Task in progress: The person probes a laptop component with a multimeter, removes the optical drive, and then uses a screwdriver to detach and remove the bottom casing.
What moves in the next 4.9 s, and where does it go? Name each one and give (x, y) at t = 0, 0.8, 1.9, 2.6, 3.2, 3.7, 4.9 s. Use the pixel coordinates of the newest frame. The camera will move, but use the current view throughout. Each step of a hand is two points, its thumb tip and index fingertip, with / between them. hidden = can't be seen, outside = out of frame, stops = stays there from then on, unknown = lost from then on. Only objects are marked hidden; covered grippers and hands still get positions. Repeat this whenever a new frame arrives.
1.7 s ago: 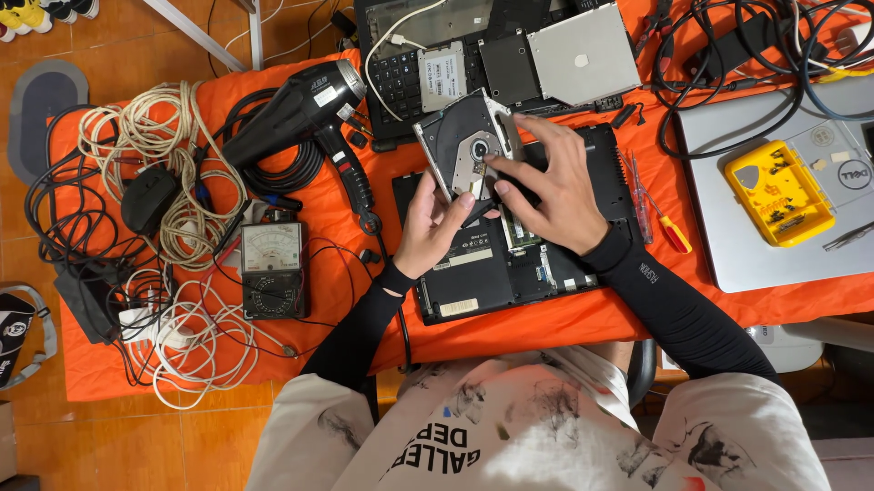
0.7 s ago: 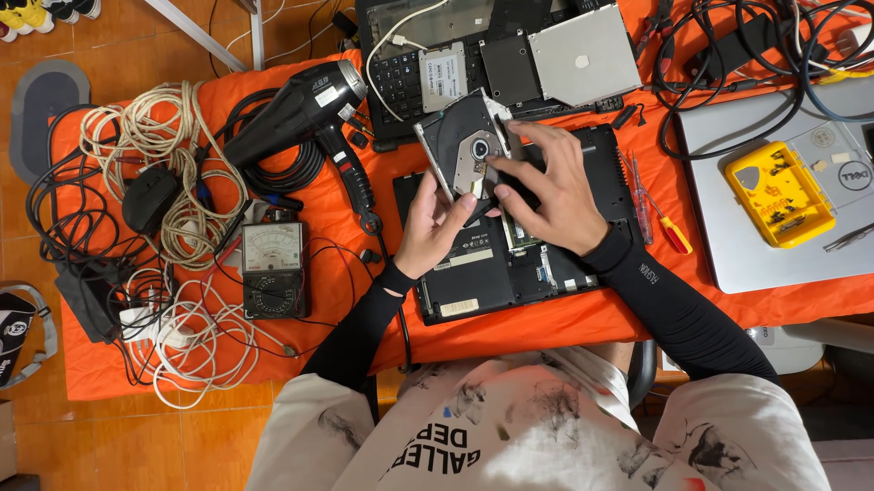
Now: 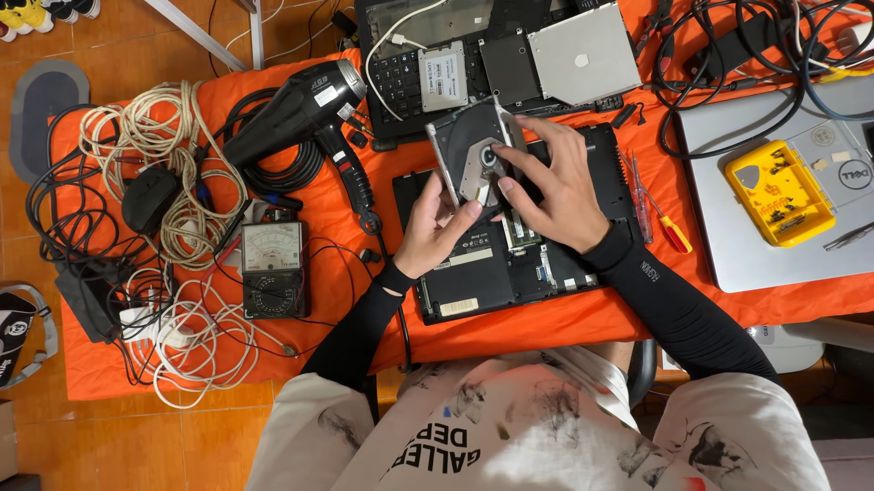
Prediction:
slim optical drive with exposed spindle: (475, 154) (477, 157) (475, 158) (469, 152) (465, 148) (429, 135) (442, 99)
left hand: (475, 206)/(471, 168) (476, 206)/(471, 167) (472, 203)/(468, 167) (456, 193)/(456, 159) (442, 183)/(452, 152) (430, 177)/(432, 139) (371, 112)/(364, 83)
right hand: (503, 184)/(499, 152) (499, 191)/(492, 164) (502, 185)/(496, 154) (508, 181)/(507, 146) (512, 178)/(522, 141) (514, 182)/(518, 147) (527, 178)/(527, 146)

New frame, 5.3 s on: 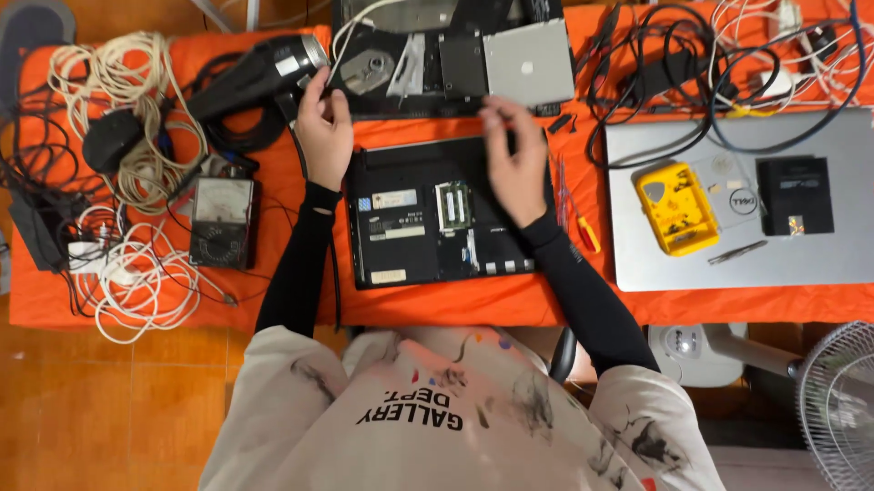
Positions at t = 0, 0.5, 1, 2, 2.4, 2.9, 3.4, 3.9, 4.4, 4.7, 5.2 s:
yellow and red handled screwdriver: (584, 225) hidden hidden hidden hidden (604, 188) (646, 212) (683, 233) (670, 197) (630, 171) (636, 193)
black Samsung laptop: (451, 211) (451, 211) (451, 211) (451, 211) (451, 211) (446, 161) (430, 165) (422, 161) (415, 171) stops
left hand: (339, 96)/(328, 71) (321, 104)/(313, 82) (323, 95)/(277, 73) (443, 267)/(480, 173) (422, 144)/(413, 101) (419, 121)/(410, 91) (491, 130)/(476, 81) (495, 125)/(487, 98) (481, 132)/(467, 116) (471, 138)/(466, 122) (470, 138)/(462, 115)
right hand: (491, 121)/(489, 105) (556, 79)/(547, 80) (559, 66)/(534, 90) (548, 75)/(532, 88) (566, 68)/(551, 81) (605, 192)/(623, 179) (643, 215)/(654, 215) (704, 248)/(705, 238) (691, 204)/(725, 175) (634, 171)/(691, 151) (648, 199)/(700, 176)

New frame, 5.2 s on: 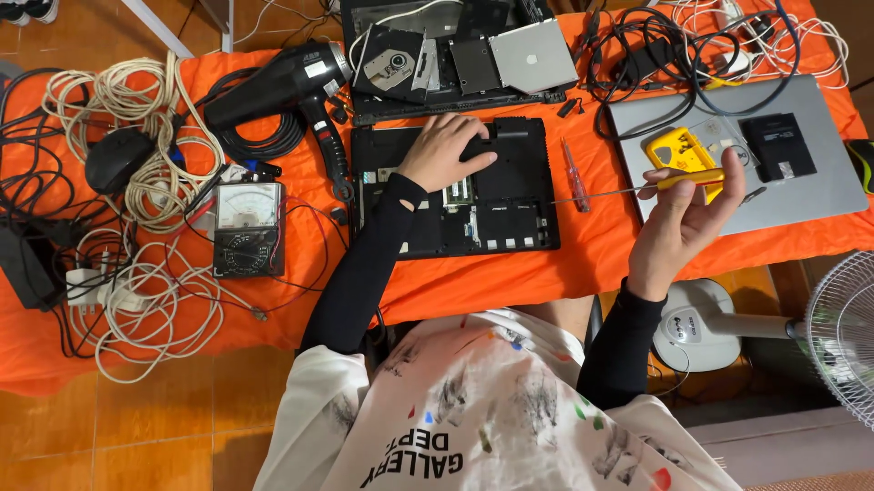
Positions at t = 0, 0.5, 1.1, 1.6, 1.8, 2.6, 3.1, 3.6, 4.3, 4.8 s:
yellow and red handled screwdriver: (669, 181) (658, 177) (640, 170) (664, 183) (663, 194) (632, 190) (632, 194) (621, 192) (642, 198) (642, 198)
left hand: (494, 158)/(480, 140) (491, 159)/(481, 140) (493, 160)/(484, 142) (490, 157)/(482, 141) (472, 143)/(460, 151) (463, 165)/(449, 168) unknown
right hand: (688, 182)/(725, 158) (673, 174)/(707, 155) (649, 172)/(670, 156) (685, 184)/(723, 164) (692, 192)/(716, 181) (663, 195)/(689, 177) (636, 195)/(645, 199) (609, 199)/(606, 188) (553, 241)/(569, 203) (571, 232)/(571, 199)

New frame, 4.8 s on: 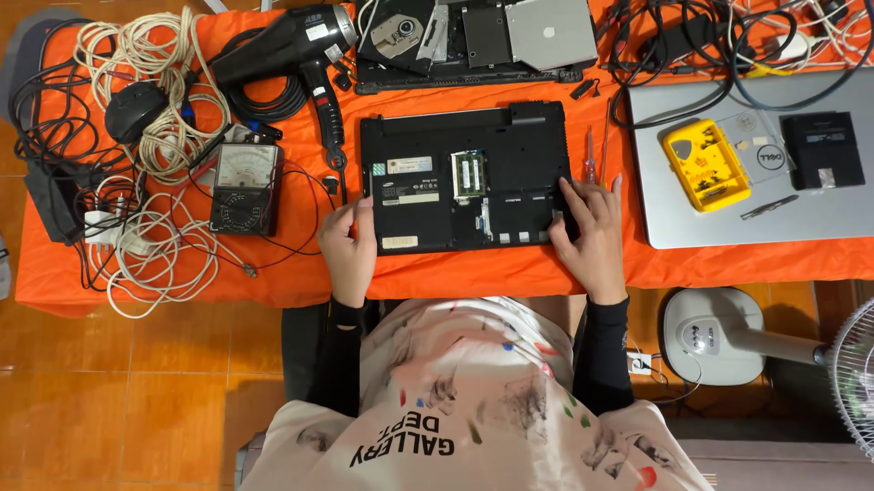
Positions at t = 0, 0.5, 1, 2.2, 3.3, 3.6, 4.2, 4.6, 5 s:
left hand: (367, 204)/(371, 200) (376, 215)/(371, 197) (372, 219)/(360, 187) (376, 203)/(366, 212) (360, 157)/(346, 182) (370, 93)/(362, 102) (345, 95)/(357, 109) (341, 91)/(347, 97) (347, 92)/(336, 94)
right hand: (559, 216)/(562, 181) (553, 213)/(564, 179) (555, 212)/(564, 178) (553, 209)/(558, 177) (552, 200)/(557, 171) (555, 155)/(560, 121) (565, 66)/(555, 86) (566, 64)/(555, 87) (573, 77)/(572, 76)

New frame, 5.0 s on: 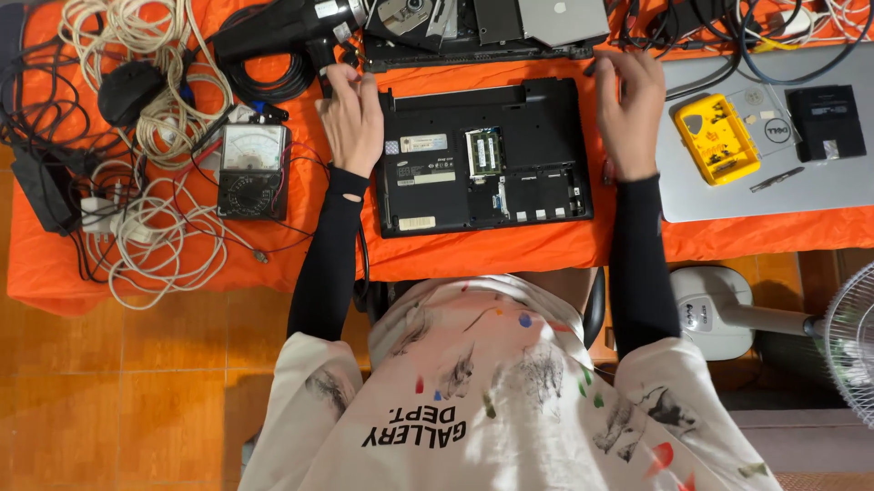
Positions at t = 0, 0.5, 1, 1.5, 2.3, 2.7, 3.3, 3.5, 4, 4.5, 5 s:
left hand: (366, 76)/(355, 79) (363, 84)/(360, 83) (400, 214)/(386, 219) (420, 232)/(385, 229) (422, 229)/(383, 219) (421, 231)/(382, 223) (417, 249)/(382, 222) (414, 247)/(382, 220) (414, 243)/(383, 219) stops
right hand: (603, 61)/(600, 60) (507, 191)/(503, 179) (516, 201)/(509, 189) (513, 208)/(507, 196) stops

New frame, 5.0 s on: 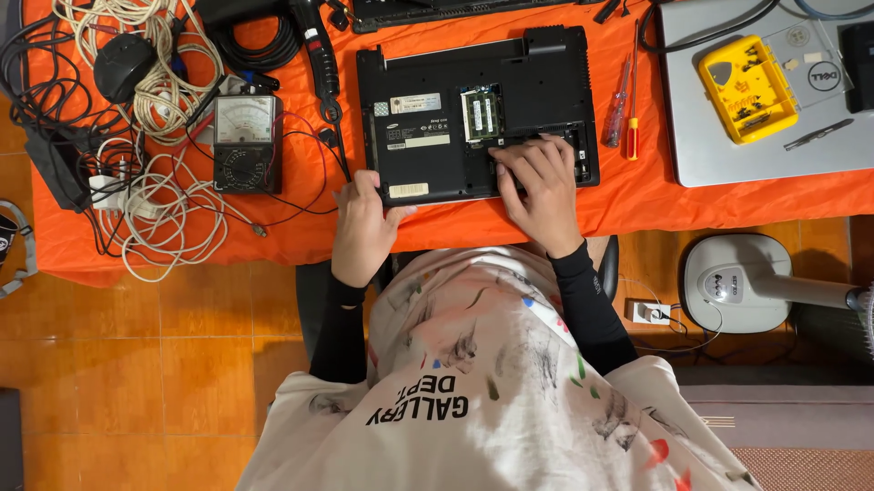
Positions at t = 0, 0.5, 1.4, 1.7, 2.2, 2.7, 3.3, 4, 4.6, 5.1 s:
left hand: (412, 206)/(378, 182) (411, 203)/(381, 184) (414, 206)/(378, 187) (415, 209)/(377, 184) (421, 206)/(369, 157) (418, 208)/(363, 156) (409, 203)/(368, 162) (357, 159)/(369, 163) (351, 160)/(367, 157) (342, 164)/(360, 153)
right hand: (502, 166)/(495, 152) (499, 166)/(493, 150) (445, 210)/(462, 138) (445, 209)/(464, 144) (449, 207)/(472, 140) (448, 208)/(470, 145) (449, 210)/(469, 150) (449, 207)/(468, 148) (447, 206)/(463, 150) (442, 205)/(458, 156)

